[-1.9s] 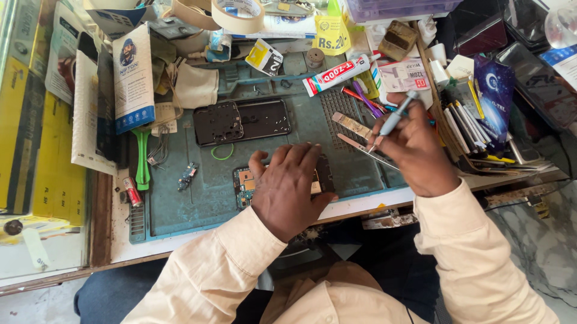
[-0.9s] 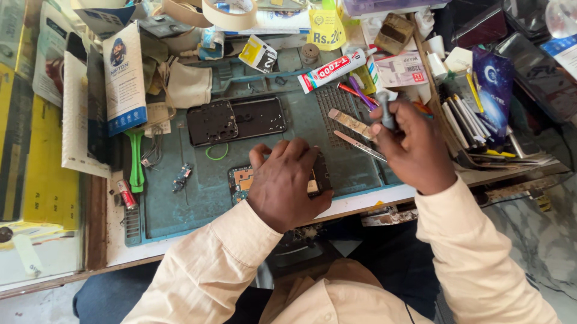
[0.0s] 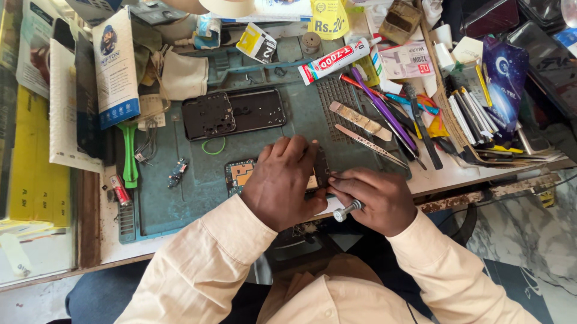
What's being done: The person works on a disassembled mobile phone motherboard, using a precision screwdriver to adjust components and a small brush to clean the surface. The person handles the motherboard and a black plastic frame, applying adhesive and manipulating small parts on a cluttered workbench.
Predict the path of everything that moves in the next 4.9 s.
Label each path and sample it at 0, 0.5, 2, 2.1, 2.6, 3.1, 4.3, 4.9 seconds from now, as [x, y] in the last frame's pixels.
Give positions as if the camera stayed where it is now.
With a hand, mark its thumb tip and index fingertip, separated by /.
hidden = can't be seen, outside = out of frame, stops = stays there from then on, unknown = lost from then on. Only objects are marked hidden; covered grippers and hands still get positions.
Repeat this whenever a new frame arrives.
grey precision screwdriver: [354, 206] [357, 204] [362, 153] [363, 176] [349, 206] [354, 200] [329, 236] [326, 236]
opened phone with exposed motherboard: [275, 176] [275, 175] [276, 176] [275, 177] [275, 175] [276, 176] [277, 190] [277, 190]
metal tweezers: [371, 146] [371, 146] [338, 142] [364, 147] stops
left hand: [320, 199]/[314, 145] [319, 201]/[313, 143] [322, 202]/[313, 154] [320, 203]/[313, 152] [315, 202]/[315, 144] [306, 203]/[315, 147] [316, 215]/[317, 163] [317, 212]/[316, 163]
right hand: [337, 192]/[333, 181] [335, 192]/[333, 178] [343, 158]/[338, 152] [351, 177]/[338, 162] [344, 195]/[331, 180] [336, 194]/[333, 175] [340, 215]/[337, 206] [335, 214]/[338, 211]

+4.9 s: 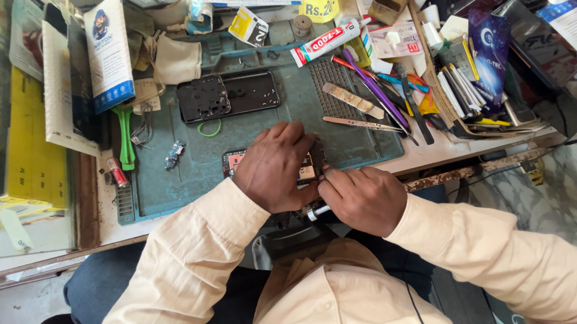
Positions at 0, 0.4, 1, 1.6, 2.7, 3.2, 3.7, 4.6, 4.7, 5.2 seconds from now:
grey precision screwdriver: [323, 210] [326, 205] [341, 138] [360, 143] [364, 153] [354, 150] [346, 159] [350, 154] [378, 122] hidden
opened phone with exposed motherboard: [274, 166] [272, 165] [274, 159] [276, 151] [284, 159] stops
small black plastic cover: [318, 157] [318, 157] [322, 155] [326, 138] hidden hidden hidden hidden hidden hidden
left hand: [314, 187]/[312, 139] [312, 186]/[310, 137] [311, 180]/[303, 128] [318, 153]/[313, 131] [329, 156]/[316, 158] [324, 153]/[314, 156] [314, 155]/[313, 157] [319, 155]/[313, 158] [327, 155]/[313, 158] [328, 157]/[312, 157]
right hand: [332, 188]/[335, 185] [330, 187]/[331, 182] [319, 156]/[322, 132] [330, 151]/[339, 125] [345, 157]/[349, 148] [348, 158]/[346, 139] [352, 164]/[342, 139] [350, 159]/[339, 135] [358, 134]/[358, 111] [358, 109]/[358, 97]

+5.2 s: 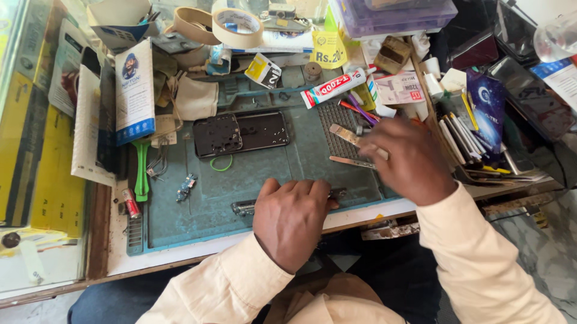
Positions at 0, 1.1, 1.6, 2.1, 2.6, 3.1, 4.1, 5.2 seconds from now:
opened phone with exposed motherboard: [288, 201] [286, 203] [288, 203] [289, 201] [288, 201] [288, 200] [289, 197] [284, 185]
flat tape-wrapped pry tool: [355, 140] [401, 130] [375, 191] [353, 189] [340, 190] [352, 192] [375, 198] [352, 149]
small black plastic cover: hidden hidden hidden hidden hidden hidden [335, 189] [327, 178]
left hand: [334, 203]/[319, 202] [334, 204]/[317, 204] [336, 204]/[318, 204] [336, 203]/[319, 203] [333, 203]/[318, 203] [333, 202]/[318, 204] [335, 200]/[318, 195] [330, 195]/[321, 162]
right hand: [363, 156]/[362, 145] [409, 127]/[395, 127] [363, 196]/[359, 183] [359, 198]/[357, 186] [356, 196]/[364, 187] [368, 201]/[365, 190] [346, 201]/[349, 179] [328, 164]/[328, 164]

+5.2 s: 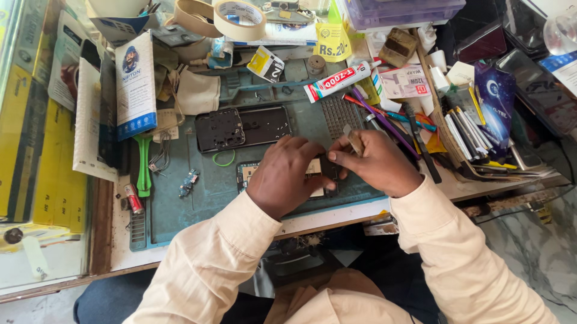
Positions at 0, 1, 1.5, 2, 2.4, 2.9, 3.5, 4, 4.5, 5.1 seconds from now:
grey precision screwdriver: [375, 123] [375, 123] [375, 123] [375, 123] [375, 123] [385, 110] [399, 93] [283, 99] [277, 102] [286, 102]
flat tape-wrapped pry tool: [354, 141] [358, 154] [355, 155] [343, 165] [359, 161] [361, 132] [360, 136] hidden hidden hidden
small black plastic cover: [329, 171] [327, 175] [308, 144] [300, 137] [309, 146] [332, 122] [329, 133] hidden hidden hidden
left hand: [333, 188]/[324, 155] [333, 202]/[325, 156] [320, 171]/[301, 124] [312, 161]/[289, 117] [314, 174]/[301, 123] [341, 147]/[324, 109] [241, 110]/[231, 87] [235, 128]/[233, 113] [238, 135]/[237, 120] [256, 140]/[259, 129]
right hand: [331, 157]/[330, 157] [337, 176]/[333, 159] [333, 173]/[331, 164] [326, 180]/[330, 166] [350, 173]/[352, 146] [371, 130]/[373, 119] [394, 90]/[393, 82] [281, 104]/[287, 93] [277, 107]/[282, 97] [297, 96]/[297, 91]

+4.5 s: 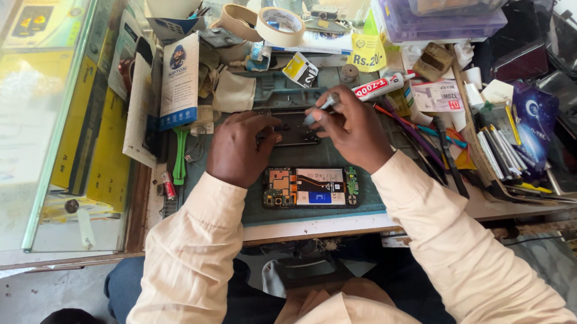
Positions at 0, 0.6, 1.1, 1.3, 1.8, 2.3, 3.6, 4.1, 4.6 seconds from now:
grey precision screwdriver: [320, 111] [330, 112] [329, 116] [331, 116] [332, 119] [339, 121] [335, 127] stops
left hand: [276, 138]/[277, 124] [293, 145]/[297, 135] [292, 148]/[295, 145] [292, 143]/[295, 144] [292, 145]/[294, 146] [292, 146]/[297, 147] [296, 154]/[299, 159] [300, 161]/[298, 164] [300, 164]/[309, 157]
right hand: [316, 115]/[322, 106] [338, 106]/[338, 101] [339, 112]/[338, 106] [341, 112]/[342, 105] [340, 118]/[342, 108] [350, 120]/[353, 108] [343, 127]/[345, 114] [336, 132]/[338, 118] [330, 143]/[336, 99]

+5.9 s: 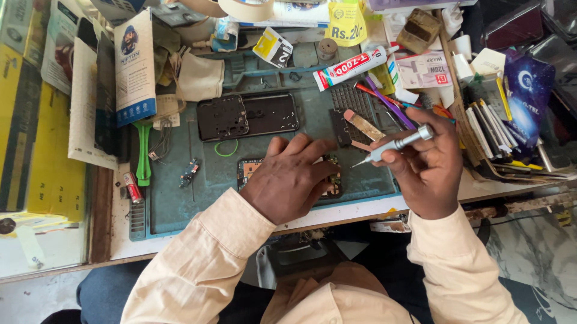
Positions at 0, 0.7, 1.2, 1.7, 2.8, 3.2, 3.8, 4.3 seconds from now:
grey precision screwdriver: [391, 148] [362, 163] [358, 163] [350, 162] [347, 160] [352, 164] [348, 163] [354, 160]
left hand: [329, 193]/[336, 173] [328, 200]/[334, 176] [328, 200]/[334, 176] [327, 199]/[332, 171] [327, 198]/[333, 176] [326, 196]/[331, 171] [326, 197]/[326, 172] [325, 200]/[325, 164]
right hand: [386, 155]/[411, 111] [354, 171]/[363, 136] [351, 171]/[360, 136] [338, 174]/[343, 133] [342, 169]/[345, 131] [343, 174]/[344, 141] [345, 170]/[344, 135] [353, 167]/[358, 128]

